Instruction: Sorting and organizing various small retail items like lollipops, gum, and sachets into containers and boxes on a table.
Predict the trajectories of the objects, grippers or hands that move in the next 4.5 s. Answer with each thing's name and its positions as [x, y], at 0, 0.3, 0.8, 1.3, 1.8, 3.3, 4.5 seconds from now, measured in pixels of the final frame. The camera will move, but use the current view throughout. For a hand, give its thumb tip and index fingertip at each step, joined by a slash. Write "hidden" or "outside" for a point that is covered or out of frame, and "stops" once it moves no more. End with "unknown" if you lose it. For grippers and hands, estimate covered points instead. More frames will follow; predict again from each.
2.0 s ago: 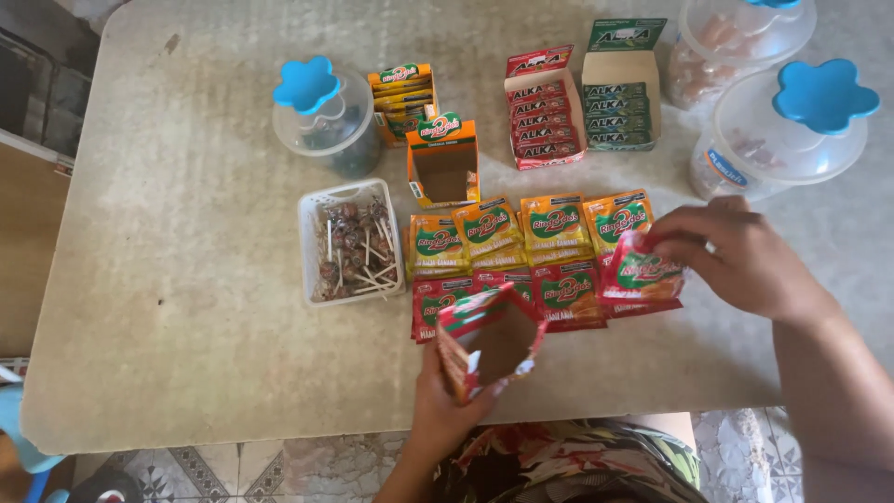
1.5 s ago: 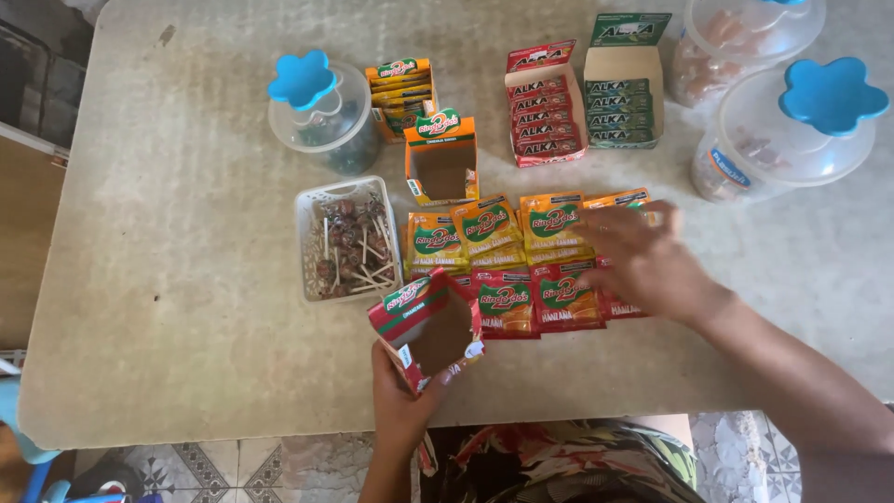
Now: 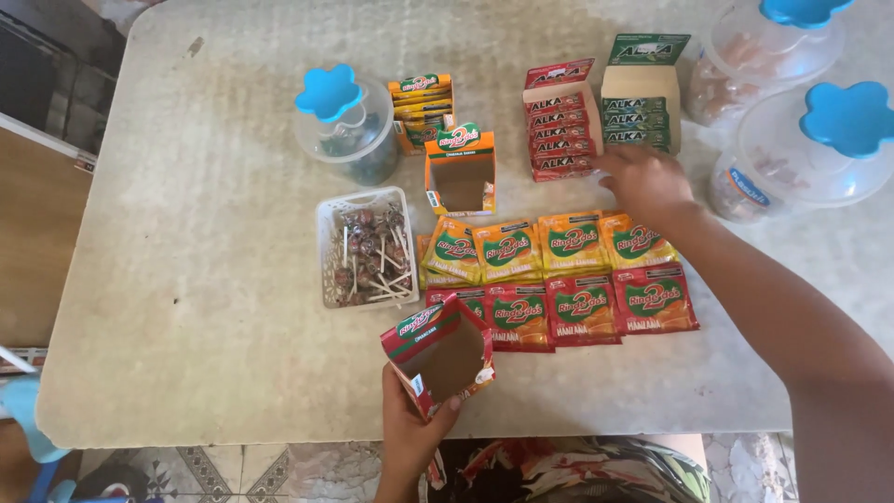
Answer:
empty red display box: [440, 355] [442, 353] [441, 360] [461, 369] [453, 367] [480, 154] [484, 150]
empty orange display box: [460, 172] [460, 172] [460, 172] [468, 174] [496, 94] [502, 85] [502, 85]
yellow display box of sachets: [422, 109] [422, 109] [422, 109] [422, 109] [422, 109] [422, 109] [418, 56]
red Alka gum box: [562, 123] [563, 129] [571, 105] stops
white basket of lollipops: [367, 249] [367, 249] [367, 249] [367, 249] [367, 249] [368, 250] [349, 253]
left hand: [458, 394]/[421, 352] [460, 394]/[422, 351] [460, 401]/[421, 357] [475, 411]/[437, 358] [466, 409]/[427, 357] [396, 305]/[389, 291] [390, 323]/[340, 288]
right hand: [608, 183]/[596, 164] [599, 169]/[613, 165] [587, 171]/[610, 147] [487, 143]/[483, 125] [520, 66]/[518, 49] [486, 122]/[497, 108] [458, 25]/[451, 37]

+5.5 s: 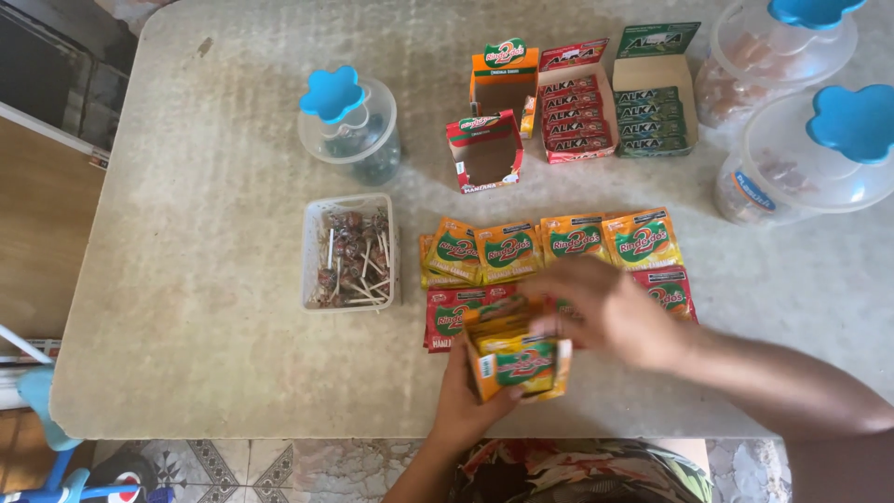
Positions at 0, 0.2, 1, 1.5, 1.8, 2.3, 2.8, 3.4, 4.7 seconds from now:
empty red display box: [485, 151] [485, 151] [440, 130] [433, 118] stops
yellow display box of sachets: [517, 352] [459, 352] [422, 360] [427, 366] [423, 373] [412, 369] [408, 368] [419, 373] [457, 369]
red Manzana sachet: [668, 293] [668, 293] [668, 293] [668, 293] [668, 293] [668, 293] [668, 293] [666, 355] [626, 353]
red Manzana sachet: [573, 319] [573, 319] [573, 319] [573, 319] [573, 319] [573, 319] [573, 319] [586, 339] [578, 337]
red Manzana sachet: [503, 293] [503, 293] [503, 293] [503, 293] [503, 293] [511, 331] [517, 339] stops
red Manzana sachet: [450, 317] [450, 317] [450, 317] [450, 317] [450, 317] [446, 321] [431, 333] stops
orange-yellow drink sachet: [454, 250] [454, 250] [454, 250] [449, 253] [448, 261] [445, 267] [441, 278] stops
orange-yellow drink sachet: [508, 251] [508, 251] [508, 251] [502, 254] [498, 256] [492, 259] [495, 274] stops
orange-yellow drink sachet: [574, 239] [574, 239] [574, 239] [574, 239] [574, 239] [574, 239] [574, 253] [573, 269] [551, 275]
orange-yellow drink sachet: [641, 240] [641, 240] [641, 240] [641, 240] [641, 240] [641, 240] [641, 240] [650, 260] [622, 259]
left hand: [517, 389]/[488, 329] [468, 391]/[426, 332] [429, 395]/[401, 345] [438, 401]/[409, 349] [435, 405]/[404, 358] [425, 403]/[383, 356] [423, 403]/[379, 358] [435, 408]/[370, 362] [450, 397]/[439, 346]
right hand: [530, 323]/[522, 281] [535, 202]/[526, 155] [467, 147]/[475, 138] [463, 261]/[445, 230] [469, 286]/[442, 265] [479, 348]/[443, 295] [534, 319]/[500, 249] [587, 352]/[565, 284] [431, 204]/[424, 185]

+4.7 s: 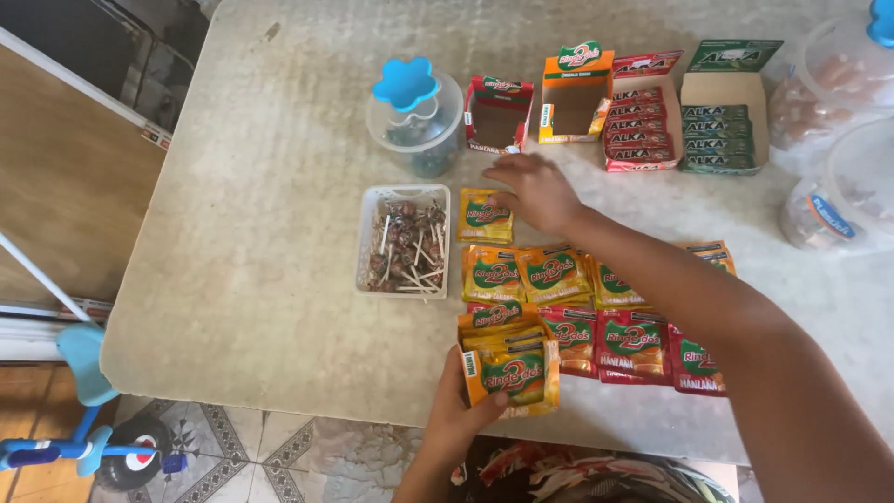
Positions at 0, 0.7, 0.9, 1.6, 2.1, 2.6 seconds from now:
yellow display box of sachets: [508, 362] [518, 341] [515, 339] [527, 346] [534, 346] [560, 348]
yellow drink sachet: hidden [517, 276] [524, 238] [546, 210] stops
yellow drink sachet: hidden hidden [517, 344] [524, 347] [601, 210] [616, 212]
left hand: [506, 387]/[490, 338] [520, 364]/[495, 323] [517, 367]/[495, 328] [536, 374]/[507, 323] [538, 377]/[509, 327] [570, 376]/[539, 321]
right hand: [490, 199]/[484, 180] [521, 276]/[525, 260] [537, 229]/[534, 219] [535, 353]/[514, 309] [603, 203]/[599, 189] [565, 353]/[559, 300]

